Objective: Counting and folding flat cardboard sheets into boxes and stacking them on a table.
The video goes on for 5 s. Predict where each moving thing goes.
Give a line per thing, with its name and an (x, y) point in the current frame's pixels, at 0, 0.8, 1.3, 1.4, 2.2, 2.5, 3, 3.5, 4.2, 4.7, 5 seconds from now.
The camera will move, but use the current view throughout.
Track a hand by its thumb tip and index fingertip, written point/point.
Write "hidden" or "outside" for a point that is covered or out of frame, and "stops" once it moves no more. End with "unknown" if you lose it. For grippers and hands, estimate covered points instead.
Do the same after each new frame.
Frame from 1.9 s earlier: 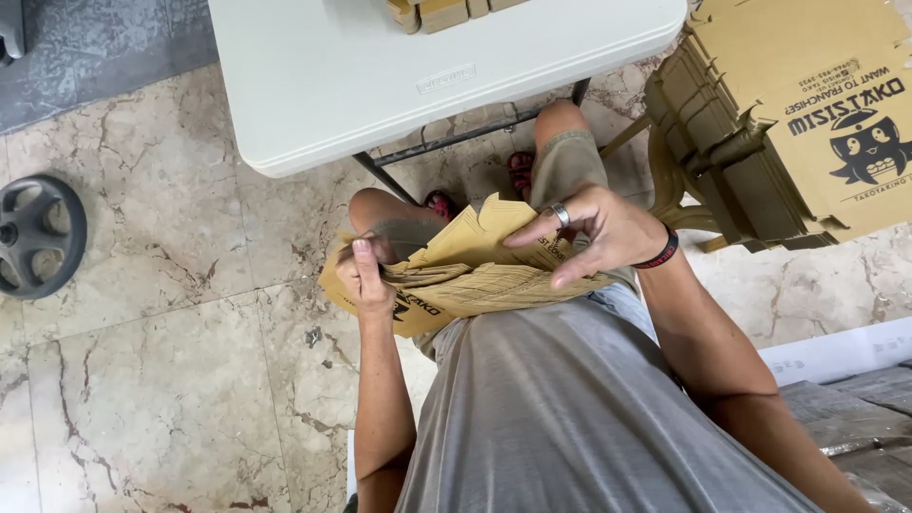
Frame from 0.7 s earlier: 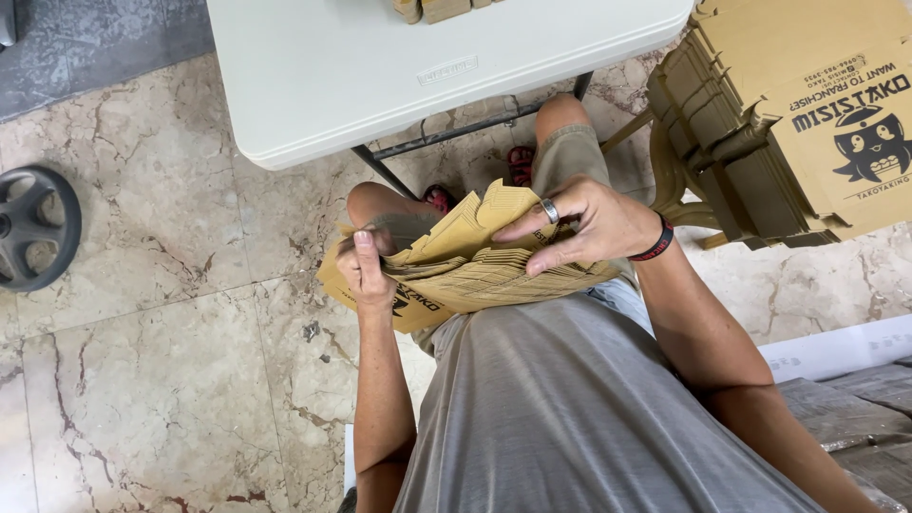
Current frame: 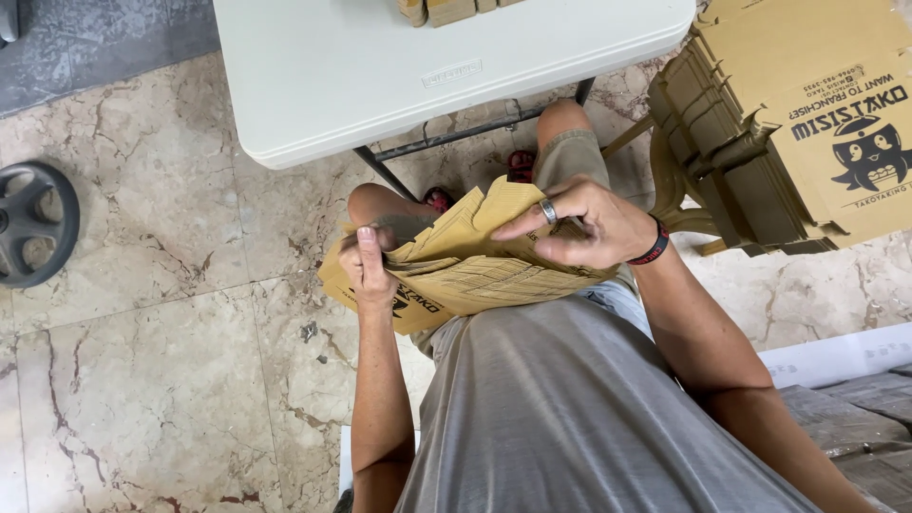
bundle of flat printed cardboard box blanks: (467, 259) (467, 261) (464, 262) (464, 262) (462, 260) (461, 260) (449, 257) (445, 261) stops
right hand: (545, 250)/(508, 235) (527, 239)/(497, 211) (520, 276)/(498, 238) (521, 272)/(500, 236) (508, 280)/(482, 233) (508, 271)/(487, 234) (500, 237)/(473, 240) (496, 275)/(471, 230) (518, 248)/(453, 243) (481, 274)/(457, 239) (486, 224)/(447, 239)

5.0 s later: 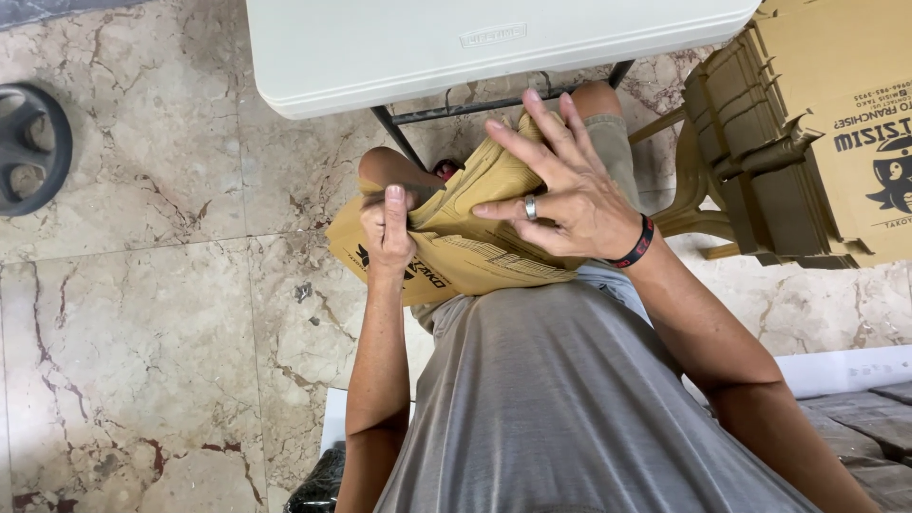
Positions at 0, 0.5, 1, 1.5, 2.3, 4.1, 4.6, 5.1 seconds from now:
bundle of flat printed cardboard box blanks: (459, 231) (457, 231) (458, 232) (456, 232) (515, 229) (530, 214) (521, 219) (503, 236)
single flat printed cardboard box blank: (852, 117) (852, 117) (852, 117) (852, 117) (867, 118) outside (559, 69) (529, 132)
left hand: (397, 194)/(395, 234) (398, 191)/(398, 233) (398, 192)/(396, 234) (395, 189)/(392, 230) (493, 211)/(473, 185) (526, 197)/(505, 175) (424, 169)/(426, 158) (427, 238)/(439, 228)
right hand: (513, 201)/(471, 212) (493, 265)/(473, 212) (496, 257)/(476, 213) (495, 208)/(469, 207) (899, 156)/outside outside (632, 208)/(634, 195) (574, 223)/(554, 199)

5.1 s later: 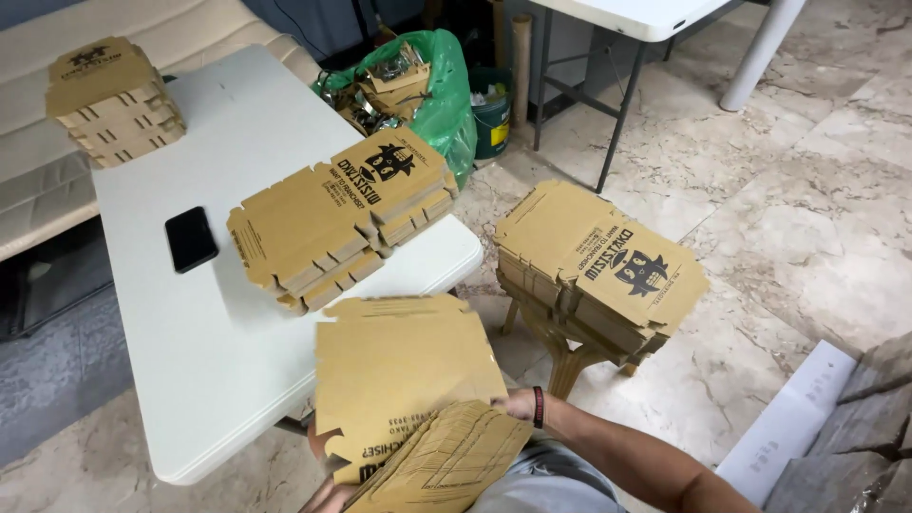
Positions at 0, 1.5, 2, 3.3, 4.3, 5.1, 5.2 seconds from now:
bundle of flat printed cardboard box blanks: (435, 467) outside outside (390, 464) (394, 427) (401, 402) (402, 393)
single flat printed cardboard box blank: (403, 373) (420, 403) (383, 473) hidden hidden hidden hidden
left hand: outside/(373, 497) outside outside outside (328, 499)/(285, 475) (335, 508)/(329, 501) (330, 509)/(321, 505)
right hand: (481, 419)/(459, 409) (520, 356)/(509, 345) (505, 481)/(469, 430) (489, 406)/(476, 389) (490, 376)/(488, 344) (504, 362)/(503, 353) (505, 354)/(498, 340)

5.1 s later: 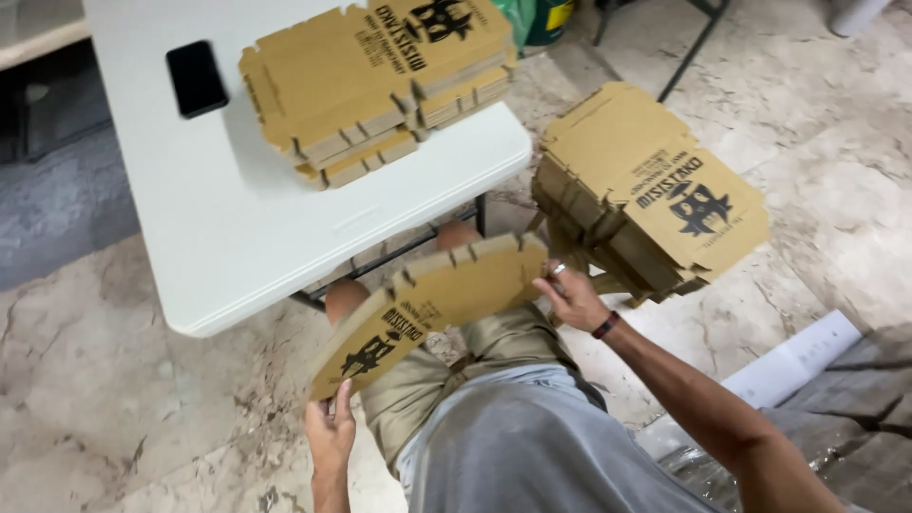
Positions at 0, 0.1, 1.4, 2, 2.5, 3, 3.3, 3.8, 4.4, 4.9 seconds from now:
bundle of flat printed cardboard box blanks: (425, 302) (427, 294) (367, 24) (361, 27) (363, 28) (370, 31) (374, 23) stops
left hand: (348, 386)/(342, 378) (344, 388)/(335, 381) (269, 76)/(214, 85) (290, 151)/(284, 127) (291, 150)/(280, 138) (296, 153)/(272, 139) (261, 146)/(202, 113) (611, 221)/(575, 207) (635, 188)/(585, 200) (613, 193)/(573, 201)
right hand: (538, 282)/(537, 272) (543, 275)/(537, 258) outside/(508, 15) (517, 56)/(549, 62) (510, 54)/(528, 58) (507, 59)/(524, 61) (576, 61)/(588, 55) (656, 140)/(688, 133) (654, 143)/(688, 135) (661, 101)/(654, 117)

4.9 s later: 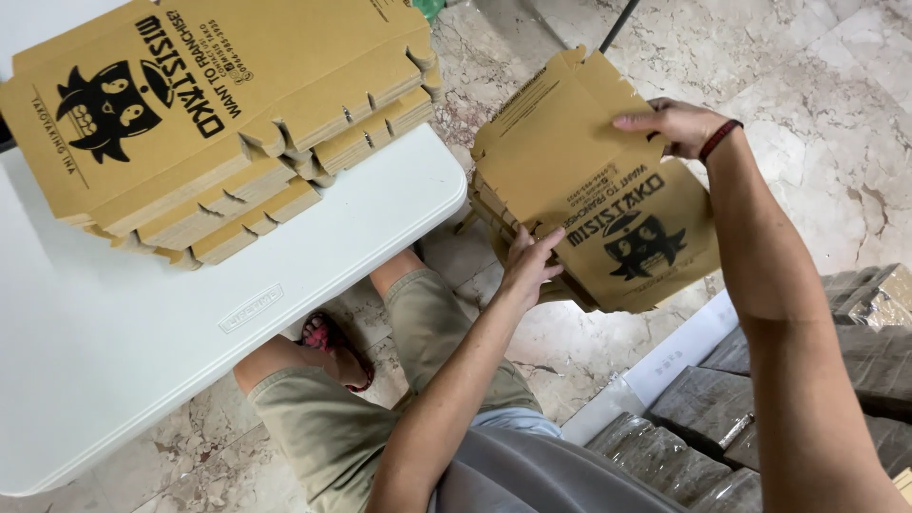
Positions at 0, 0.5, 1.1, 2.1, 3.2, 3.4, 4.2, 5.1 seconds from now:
bundle of flat printed cardboard box blanks: (596, 182) (648, 184) (419, 394) (347, 397) (196, 197) (178, 211) (187, 365) (366, 420)
left hand: (563, 228)/(518, 223) (450, 323)/(517, 311) (319, 466)/(309, 443) (248, 498)/(188, 507) (52, 306)/outside (60, 332)/outside (138, 478)/(129, 457) (289, 471)/(300, 443)
right hand: (613, 121)/(603, 131) (737, 193)/(732, 218) (489, 412)/(481, 389) (472, 318)/(460, 279) (354, 114)/(358, 90) (328, 122)/(333, 91) (312, 333)/(386, 319) (289, 374)/(317, 332)

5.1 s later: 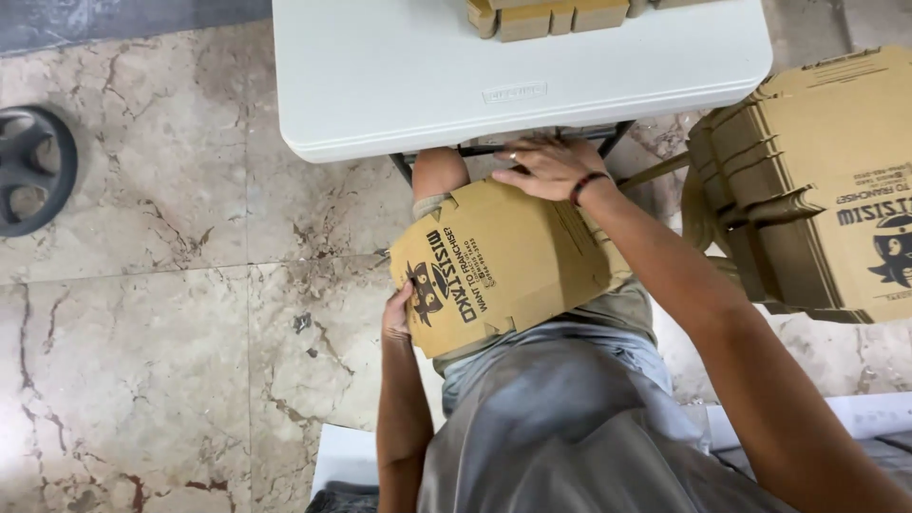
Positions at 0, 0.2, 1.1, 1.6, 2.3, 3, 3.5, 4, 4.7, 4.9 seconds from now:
bundle of flat printed cardboard box blanks: (506, 264) (509, 267) (499, 261) (512, 276) (490, 287) (510, 311) (512, 322) (511, 307) stops
left hand: (415, 275)/(428, 262) (410, 278)/(426, 268) (424, 185)/(432, 162) (415, 235)/(438, 234) (391, 214)/(412, 223) (381, 261)/(400, 296) (379, 267)/(402, 306) (380, 262)/(400, 300) stops
right hand: (495, 171)/(515, 162) (488, 180)/(531, 189) (448, 216)/(492, 194) (450, 259)/(485, 218) (424, 264)/(468, 242) (585, 310)/(585, 303) (578, 320)/(584, 318) (578, 290)/(551, 282) (569, 305)/(551, 280) (569, 274)/(546, 228)

